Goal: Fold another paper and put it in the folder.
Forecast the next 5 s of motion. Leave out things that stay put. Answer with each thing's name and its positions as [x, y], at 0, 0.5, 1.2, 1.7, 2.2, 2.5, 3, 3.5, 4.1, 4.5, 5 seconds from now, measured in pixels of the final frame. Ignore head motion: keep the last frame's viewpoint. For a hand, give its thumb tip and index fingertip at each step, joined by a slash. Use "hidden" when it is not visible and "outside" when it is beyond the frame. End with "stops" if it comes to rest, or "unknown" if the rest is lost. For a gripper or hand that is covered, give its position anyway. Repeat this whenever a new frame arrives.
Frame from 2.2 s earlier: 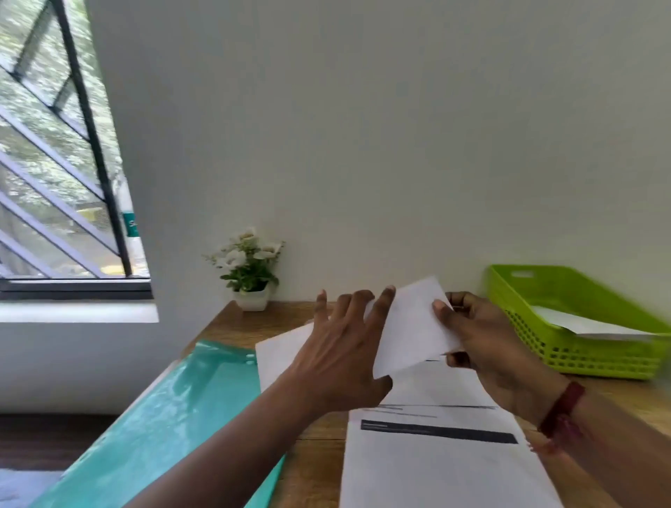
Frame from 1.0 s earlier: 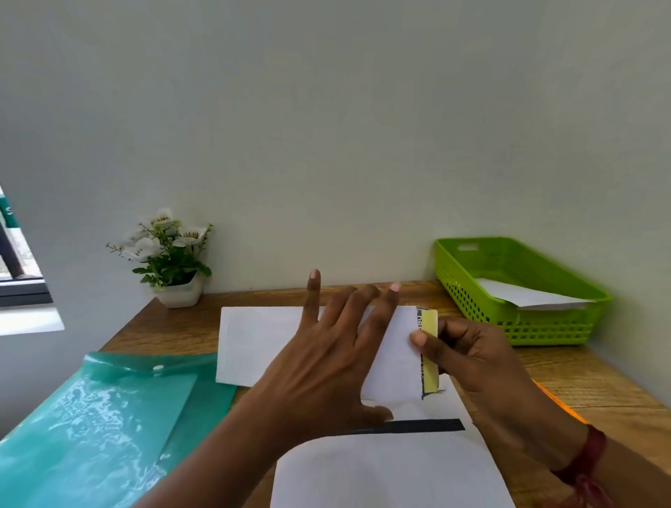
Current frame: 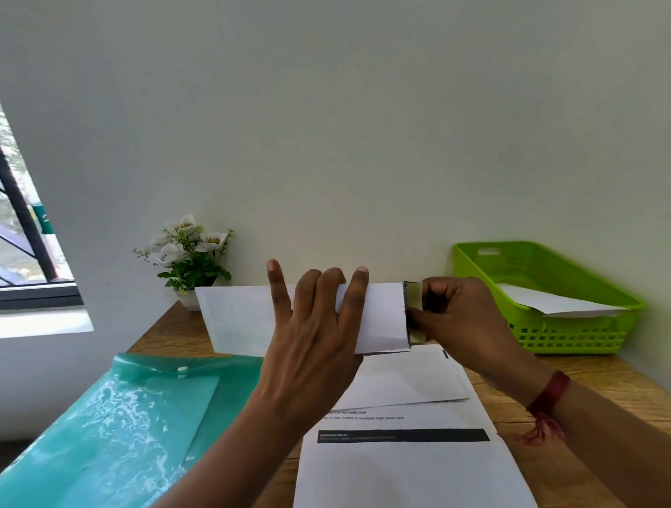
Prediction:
white envelope with yellow flap strip: [310, 318] [317, 335] [334, 318] [310, 308] [277, 317] [273, 317] [264, 318] [269, 325] [269, 331] [270, 333] [315, 347]
folded white paper: [386, 381] [386, 381] [386, 381] [386, 381] [379, 371] [421, 351] [427, 320] [429, 345] [429, 350] [429, 353] [426, 359]
left hand: [354, 346]/[349, 273] [364, 369]/[355, 281] [340, 357]/[323, 280] [334, 347]/[305, 274] [283, 351]/[279, 276] [277, 354]/[268, 273] [272, 353]/[268, 282] [277, 359]/[279, 286] [282, 364]/[279, 292] [283, 365]/[281, 293] [331, 385]/[326, 305]
right hand: [397, 311]/[401, 314] [406, 308]/[423, 296] [414, 310]/[407, 311] [420, 318]/[423, 314] [381, 383]/[381, 331] [434, 321]/[432, 312] [458, 291]/[447, 290] [442, 311]/[432, 309] [438, 317]/[427, 314] [435, 318]/[425, 315] [420, 313]/[414, 300]

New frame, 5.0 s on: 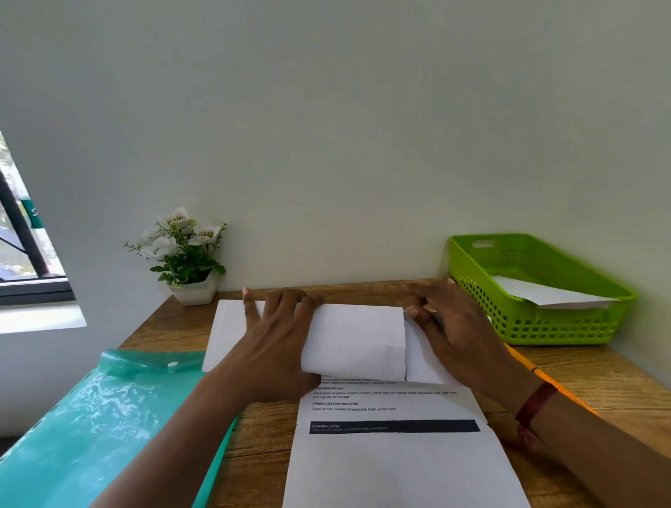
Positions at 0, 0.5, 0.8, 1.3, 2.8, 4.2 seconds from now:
white envelope with yellow flap strip: [309, 339] [284, 323] [299, 325] [316, 329] [367, 376] [414, 424]
folded white paper: [419, 350] [379, 296] [399, 295] hidden hidden hidden
left hand: [325, 377]/[321, 298] [312, 349]/[285, 288] [336, 360]/[300, 290] [354, 364]/[313, 290] [418, 299]/[379, 285] [396, 322]/[393, 321]
right hand: [414, 305]/[408, 292] [429, 297]/[444, 270] [434, 296]/[429, 287] [433, 294]/[410, 296] [439, 294]/[443, 276] [422, 318]/[419, 311]

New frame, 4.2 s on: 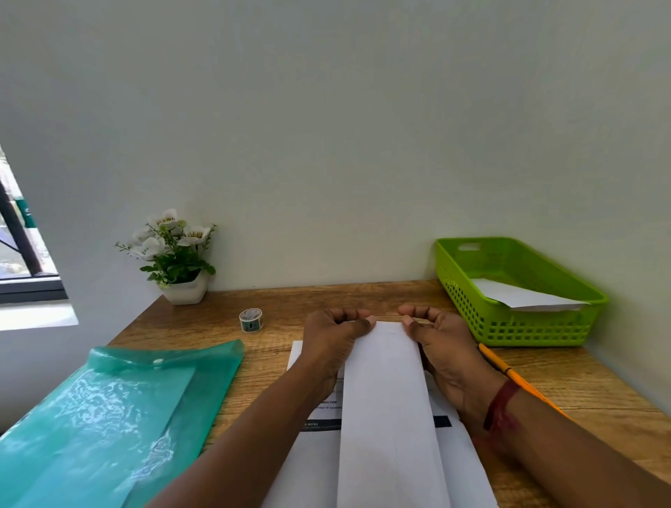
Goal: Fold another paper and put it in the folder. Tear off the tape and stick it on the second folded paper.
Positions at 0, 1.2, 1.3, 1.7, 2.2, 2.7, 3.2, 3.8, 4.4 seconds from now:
white envelope with yellow flap strip: [389, 421] [378, 353] [374, 349] [343, 343] [351, 370] [358, 376] [352, 376] stops
left hand: [375, 322]/[372, 321] [278, 326]/[286, 309] [270, 337]/[278, 327] [262, 352]/[270, 350] [245, 376]/[273, 361] [328, 370]/[328, 338] [341, 382]/[327, 342] [331, 361]/[315, 333] [263, 321]/[263, 306]
right hand: [400, 319]/[397, 312] [410, 356]/[410, 339] [410, 344]/[411, 329] [403, 343]/[403, 338] [381, 387]/[357, 348] [347, 396]/[347, 345] [351, 390]/[358, 346] [364, 360]/[380, 326] [361, 355]/[355, 340]

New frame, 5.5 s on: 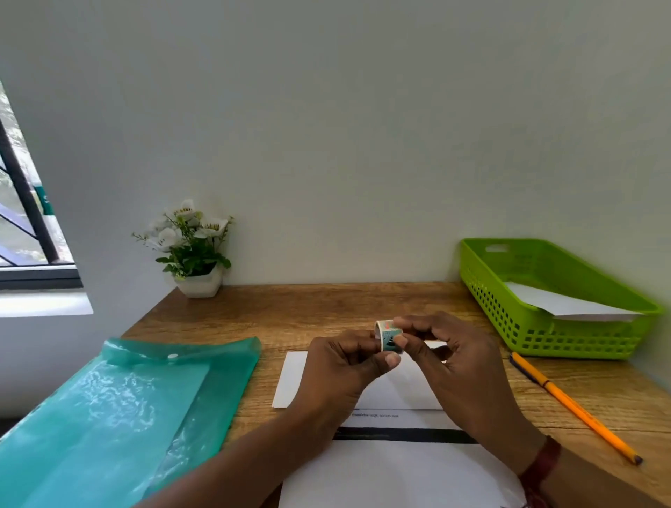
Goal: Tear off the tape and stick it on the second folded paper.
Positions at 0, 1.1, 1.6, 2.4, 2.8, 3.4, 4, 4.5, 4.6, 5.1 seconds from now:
small roll of patterned tape: [389, 336] [381, 336] stops
left hand: [397, 356]/[400, 341] [387, 356]/[386, 335] [386, 354]/[381, 339] [385, 355]/[381, 340] [380, 352]/[374, 340] [383, 356]/[381, 345] [380, 352]/[373, 344] [387, 354]/[379, 340] stops
right hand: [402, 337]/[396, 321] [395, 339]/[398, 337] [400, 332]/[402, 332] [400, 335]/[399, 343] [399, 334]/[398, 327] [407, 336]/[401, 339] [399, 330]/[399, 322] [405, 332]/[402, 326] stops

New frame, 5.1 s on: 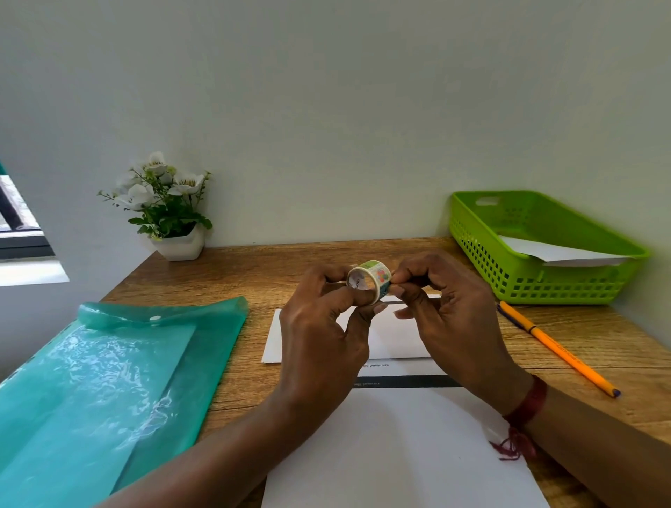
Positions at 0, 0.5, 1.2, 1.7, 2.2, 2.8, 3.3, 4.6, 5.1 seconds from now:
left hand: [375, 306]/[369, 292] [377, 305]/[367, 294] [378, 304]/[367, 294] [370, 306]/[366, 292] [370, 305]/[364, 291] [362, 304]/[362, 282] [368, 305]/[364, 289] [378, 304]/[370, 290] [385, 298]/[379, 291]

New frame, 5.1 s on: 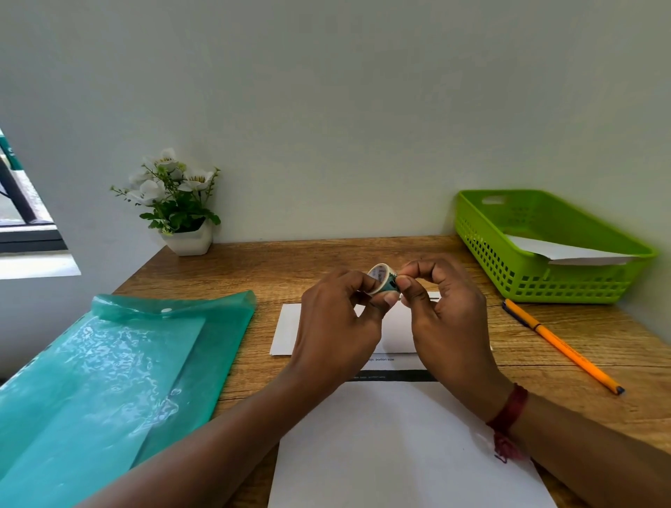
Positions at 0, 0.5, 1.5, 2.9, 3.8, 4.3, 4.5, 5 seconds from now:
small roll of patterned tape: [383, 280] [375, 281] [377, 293] [370, 293] stops
left hand: [392, 293]/[386, 286] [390, 287]/[384, 293] [366, 285]/[375, 299] [355, 281]/[366, 304] [357, 283]/[364, 306] [362, 289]/[376, 306] [360, 286]/[375, 303] [359, 280]/[375, 294]
right hand: [403, 278]/[401, 277] [396, 277]/[391, 277] [390, 284]/[394, 284] [392, 289]/[390, 277] [390, 290]/[393, 280] [400, 285]/[399, 279] stops

